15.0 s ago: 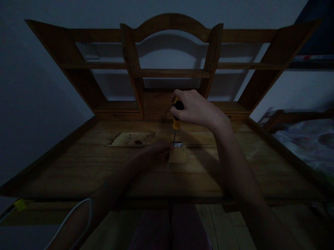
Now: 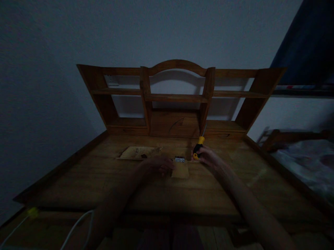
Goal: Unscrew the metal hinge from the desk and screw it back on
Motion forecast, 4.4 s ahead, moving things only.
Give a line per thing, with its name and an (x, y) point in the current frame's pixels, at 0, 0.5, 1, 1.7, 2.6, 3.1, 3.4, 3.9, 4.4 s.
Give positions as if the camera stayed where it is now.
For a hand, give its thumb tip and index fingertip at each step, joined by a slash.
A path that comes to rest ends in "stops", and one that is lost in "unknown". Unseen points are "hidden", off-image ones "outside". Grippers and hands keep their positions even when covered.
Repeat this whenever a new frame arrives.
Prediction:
yellow and black screwdriver: (201, 141) (196, 144) (190, 150) (191, 149) (191, 149) (192, 148) (195, 146) (192, 148) (188, 150)
left hand: (178, 168)/(169, 167) (176, 169)/(168, 165) (177, 169)/(169, 165) (177, 168)/(169, 164) (179, 159)/(170, 164) (177, 156)/(170, 167) (175, 152)/(169, 170) (173, 148)/(171, 151) (177, 156)/(176, 156)
right hand: (197, 152)/(197, 149) (190, 150)/(193, 152) (184, 156)/(186, 154) (182, 158)/(187, 155) (184, 158)/(187, 155) (187, 154)/(189, 154) (189, 152)/(191, 151) (188, 153)/(190, 153) (186, 156)/(187, 153)

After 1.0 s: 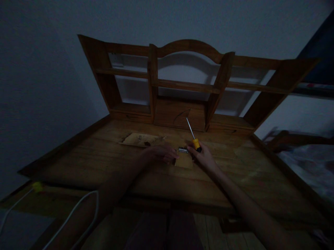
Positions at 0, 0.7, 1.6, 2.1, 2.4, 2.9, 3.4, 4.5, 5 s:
left hand: (181, 159)/(172, 155) (180, 158)/(173, 154) (182, 150)/(173, 154) (181, 147)/(173, 156) (180, 142)/(172, 159) (178, 139)/(176, 141) (181, 146)/(180, 146) stops

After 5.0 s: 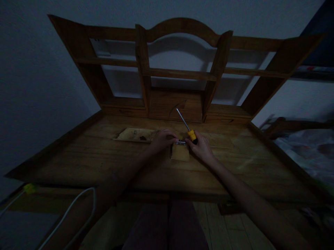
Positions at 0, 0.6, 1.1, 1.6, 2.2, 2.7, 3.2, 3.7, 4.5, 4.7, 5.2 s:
yellow and black screwdriver: (191, 133) (193, 133) (193, 133) (194, 133) (193, 132) (187, 136) (183, 137) stops
left hand: (178, 140)/(178, 139) (177, 140)/(177, 140) (178, 140)/(177, 140) (177, 139)/(176, 139) (176, 138)/(173, 138) (179, 135)/(181, 135) (176, 131)/(184, 129) (171, 128)/(179, 128) (158, 122)/(167, 122) stops

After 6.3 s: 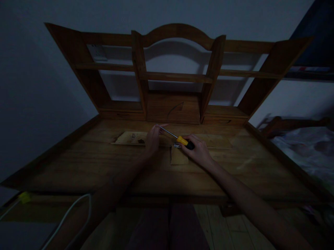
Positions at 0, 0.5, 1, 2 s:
left hand: (156, 125)/(167, 125) (160, 129)/(168, 127) (161, 130)/(170, 129) (169, 128)/(171, 141)

